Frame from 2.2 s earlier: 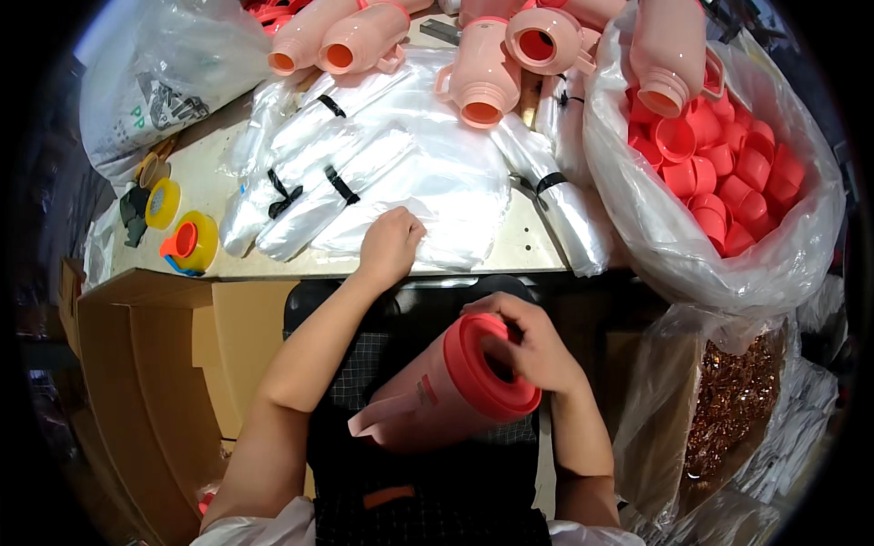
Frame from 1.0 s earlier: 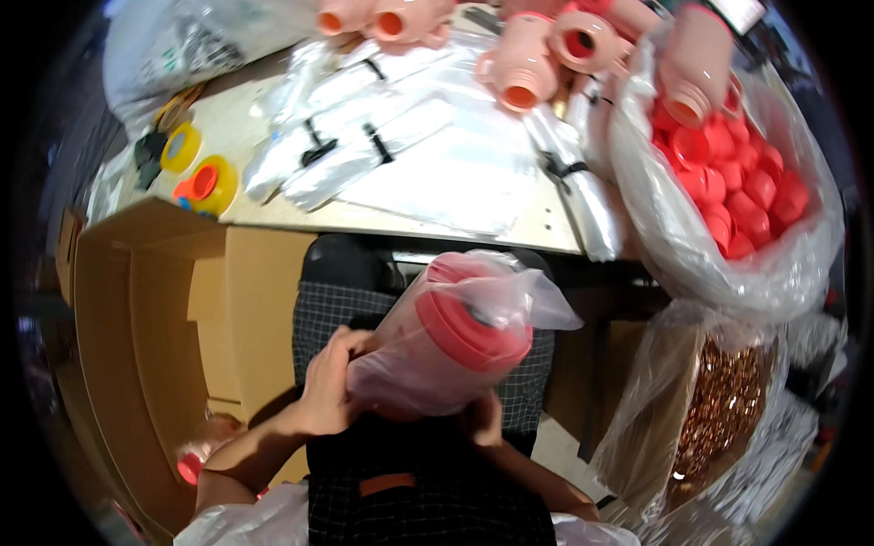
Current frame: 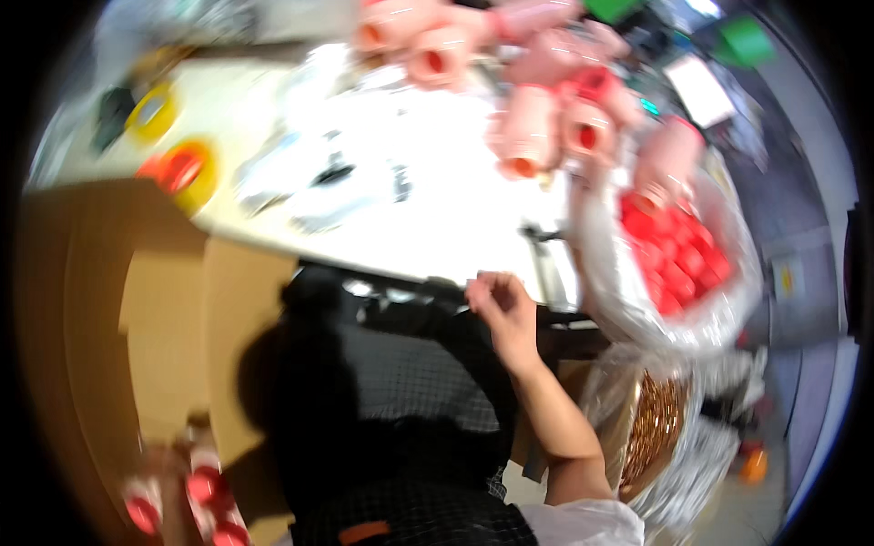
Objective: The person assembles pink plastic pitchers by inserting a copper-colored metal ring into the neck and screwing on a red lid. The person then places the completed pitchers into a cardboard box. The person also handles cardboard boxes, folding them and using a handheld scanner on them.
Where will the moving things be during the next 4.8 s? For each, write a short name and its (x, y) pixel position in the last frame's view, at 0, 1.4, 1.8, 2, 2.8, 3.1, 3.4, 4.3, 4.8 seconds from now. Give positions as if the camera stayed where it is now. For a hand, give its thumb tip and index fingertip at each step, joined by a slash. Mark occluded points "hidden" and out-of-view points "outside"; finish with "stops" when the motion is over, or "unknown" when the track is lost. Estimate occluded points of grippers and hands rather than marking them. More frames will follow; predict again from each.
pink pitcher with red base: (202, 471) hidden hidden (227, 495) stops
pink pitcher with red base: (587, 126) (387, 394) (405, 403) (407, 407) (411, 424) (414, 433) (446, 414) (414, 375) (422, 357)
copper-colored ring: hidden (639, 380) (591, 355) (460, 356) (439, 400) (439, 425) (431, 428) (411, 436) (424, 399)
red lid: hidden hidden hidden hidden hidden hidden hidden (647, 286) (505, 451)
clear plastic bag: (201, 457) hidden hidden (227, 481) stops
left hand: (171, 466)/(164, 459) (459, 341)/(451, 329) (479, 348)/(475, 313) (471, 358)/(461, 305) (420, 389)/(426, 354) (420, 375)/(436, 368) (361, 367)/(369, 374) (389, 380)/(373, 346) (370, 395)/(373, 359)
right hand: (479, 295)/(483, 277) (629, 390)/(629, 385) (611, 368)/(608, 348) (487, 349)/(479, 333) (463, 382)/(462, 366) (445, 374)/(436, 362) (504, 365)/(484, 358) (648, 294)/(666, 269) (513, 453)/(564, 444)

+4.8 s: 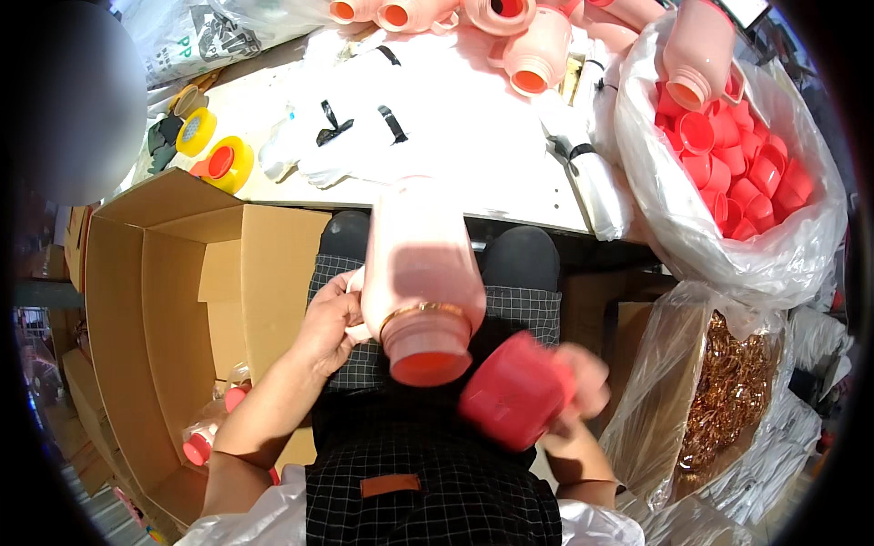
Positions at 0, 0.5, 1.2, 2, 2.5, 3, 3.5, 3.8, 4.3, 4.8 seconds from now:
pink pitcher with red base: (421, 273) (466, 329) (488, 328) (471, 315) (241, 314) (271, 382) (235, 365) stops
pink pitcher with red base: (498, 14) (498, 14) (498, 14) (498, 14) (498, 14) (498, 14) outside (631, 168) (503, 356) (483, 353)
copper-colored ring: hidden hidden hidden hidden hidden hidden hidden hidden (711, 349) (732, 330)
red lid: (516, 392) hidden hidden hidden (276, 410) (270, 393) (234, 370) stops
clear plastic bag: hidden hidden (485, 156) (486, 286) (243, 293) (272, 367) (235, 353) stops
left hand: (362, 310)/(374, 277) (401, 339)/(418, 317) (462, 151)/(466, 169) (424, 301)/(425, 257) (207, 350)/(175, 340) (236, 375)/(223, 369) (201, 296)/(181, 276) (307, 182)/(303, 139) (437, 211)/(463, 207) (426, 237)/(445, 228)
right hand: (497, 389)/(544, 387) (579, 309)/(571, 259) (505, 232)/(516, 236) (515, 342)/(522, 334) (314, 442)/(279, 392) (442, 236)/(444, 219) (489, 45)/(534, 50) (634, 198)/(651, 173) (711, 346)/(713, 341) (720, 341)/(728, 332)

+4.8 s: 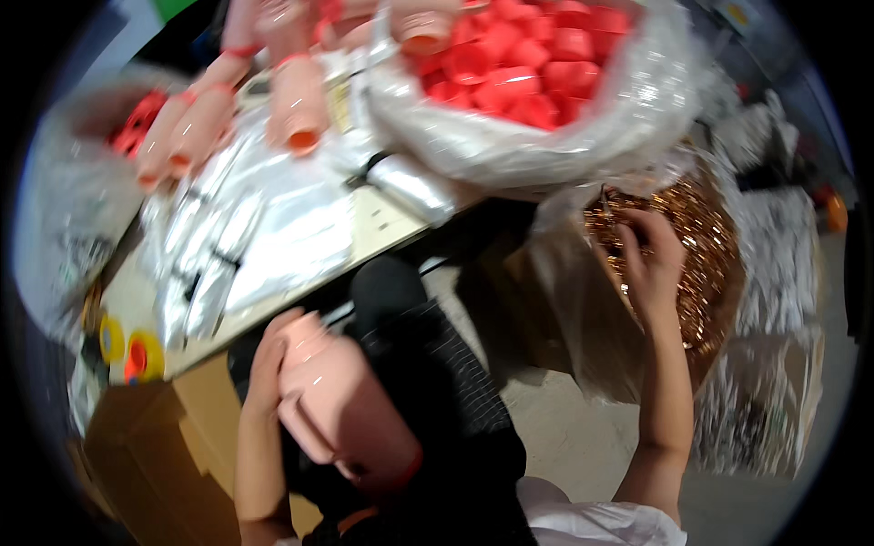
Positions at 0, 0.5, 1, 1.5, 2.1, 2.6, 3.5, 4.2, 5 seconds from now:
pink pitcher with red base: (348, 407) (345, 413) (342, 414) (344, 422) (322, 354) (310, 358) (365, 387) (351, 383) (274, 391)
copper-colored ring: (621, 207) (321, 351) (328, 374) (335, 399) (350, 414) (361, 424) hidden hidden hidden
clear plastic bag: hidden hidden hidden hidden hidden hidden (291, 233) (302, 229) (275, 368)
left hand: (279, 335)/(298, 313) (299, 350)/(302, 325) (297, 367)/(308, 347) (300, 362)/(309, 347) (270, 386)/(300, 374) (286, 391)/(276, 363) (306, 271)/(301, 274) (324, 271)/(335, 276) (285, 470)/(261, 453)
right hand: (615, 228)/(618, 212) (337, 333)/(332, 319) (354, 354)/(352, 343) (319, 346)/(310, 350) (375, 384)/(368, 367) (494, 118)/(527, 94) (368, 338)/(341, 327) (356, 271)/(358, 263) (372, 453)/(345, 423)

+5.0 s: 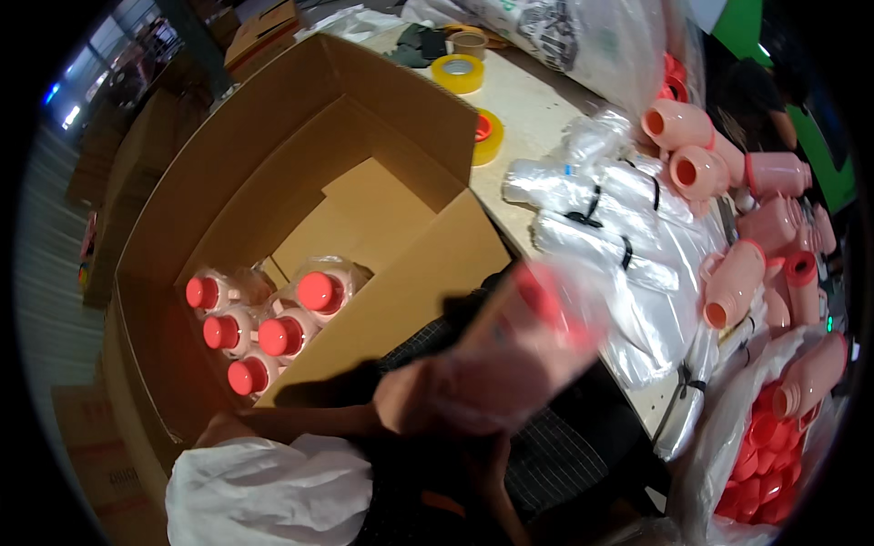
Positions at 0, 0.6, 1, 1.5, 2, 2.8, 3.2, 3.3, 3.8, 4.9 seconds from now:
pink pitcher with red base: (516, 348) (347, 252) (371, 248) stops
pink pitcher with red base: (735, 283) (735, 283) (730, 310) (549, 446) (560, 417) (540, 432) (540, 427) (538, 428) (520, 431) (583, 333)
copper-colored ring: hidden hidden hidden hidden outside (590, 397) (558, 414) (554, 416) hidden (563, 399)
red lid: hidden (338, 256) (366, 249) stops
clear plastic bag: (530, 334) (357, 243) hidden hidden hidden (377, 238) stops
left hand: (443, 389)/(449, 350) (371, 240)/(381, 245) (397, 175)/(396, 144) (596, 432)/(602, 412) (629, 380)/(622, 374) (591, 397)/(607, 363) (557, 392)/(576, 372) (556, 394)/(573, 376) (563, 376)/(573, 379) (533, 353)/(555, 314)
right hand: (448, 439)/(476, 408) (664, 317)/(691, 332) (726, 339)/(752, 362) outside outside (617, 409)/(608, 404) (574, 427)/(589, 421) (575, 426)/(586, 420) (572, 406)/(563, 387) (639, 497)/(658, 453)

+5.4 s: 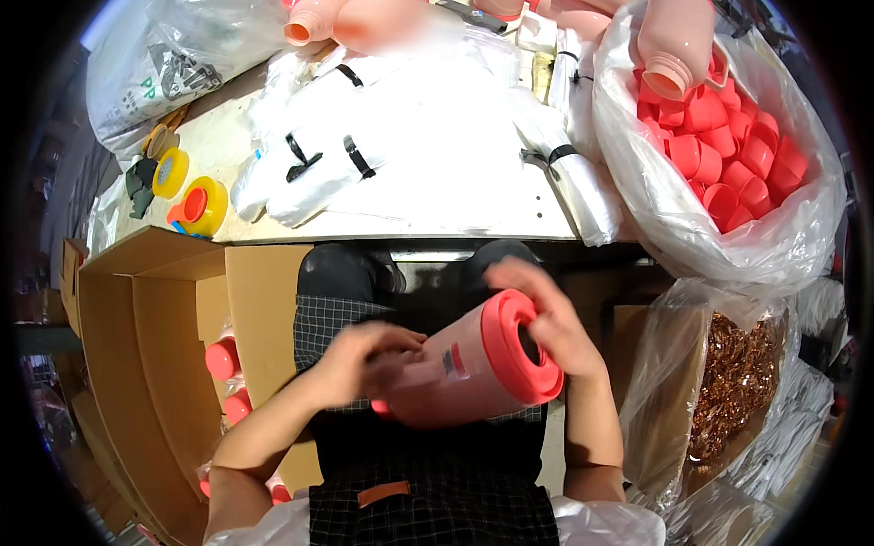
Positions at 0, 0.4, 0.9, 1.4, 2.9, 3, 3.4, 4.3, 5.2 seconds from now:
pink pitcher with red base: (467, 362) (465, 354) (462, 353) (449, 338) (214, 429) stops
pink pitcher with red base: (380, 22) (380, 22) (380, 22) (380, 22) (380, 22) (380, 22) (343, 22) (428, 361) (403, 368)
copper-colored ring: hidden hidden hidden hidden hidden hidden hidden (735, 308) (406, 339)
red lid: (382, 404) (379, 402) (376, 400) (373, 398) (210, 431) stops
clear plastic bag: hidden (450, 168) (474, 188) (469, 283) (217, 422) stops
left hand: (397, 345)/(410, 334) (427, 192)/(424, 198) (454, 223)/(464, 235) (405, 325)/(399, 273) (218, 362)/(201, 349) (227, 339)/(210, 323) (334, 50)/(317, 47) (413, 297)/(420, 261) (379, 327)/(385, 273)
right hand: (530, 325)/(514, 265) (495, 282)/(485, 277) (493, 244)/(490, 238) (514, 342)/(518, 343) (373, 27)/(361, 9) (386, 34)/(373, 16) (605, 295)/(616, 288) (720, 338)/(723, 330) (436, 350)/(437, 346)

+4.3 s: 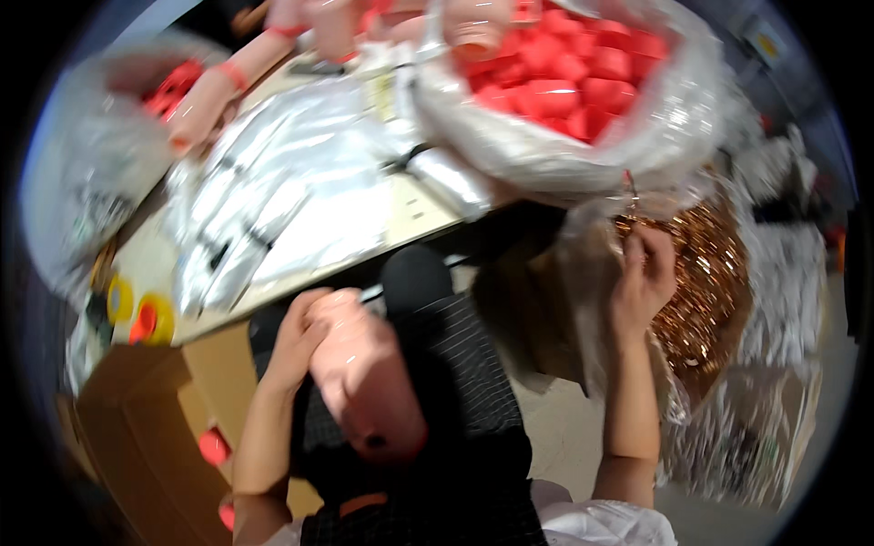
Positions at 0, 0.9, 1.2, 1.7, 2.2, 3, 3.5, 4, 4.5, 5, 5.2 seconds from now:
pink pitcher with red base: (366, 375) (342, 385) (355, 379) (349, 379) (339, 378) (342, 378) (349, 374) (339, 381) (338, 388) (348, 402) (362, 419)
copper-colored ring: (632, 202) (325, 357) (352, 242) (339, 325) (337, 327) (328, 298) (327, 327) (328, 366) (326, 376) (341, 404) (358, 430)
left hand: (329, 324)/(328, 294) (300, 353)/(294, 311) (304, 349)/(303, 304) (306, 349)/(298, 298) (296, 353)/(285, 295) (290, 332)/(281, 297) (299, 331)/(306, 298) (310, 359)/(298, 330) (312, 382)/(295, 353) (303, 391)/(292, 360) (311, 386)/(312, 363)
right hand: (632, 237)/(631, 229) (354, 358)/(348, 353) (394, 236)/(388, 234) (365, 308)/(358, 307) (367, 328)/(364, 308) (344, 324)/(352, 306) (342, 314)/(338, 297) (347, 357)/(360, 342) (332, 373)/(337, 327) (341, 351)/(340, 335) (332, 360)/(328, 346)

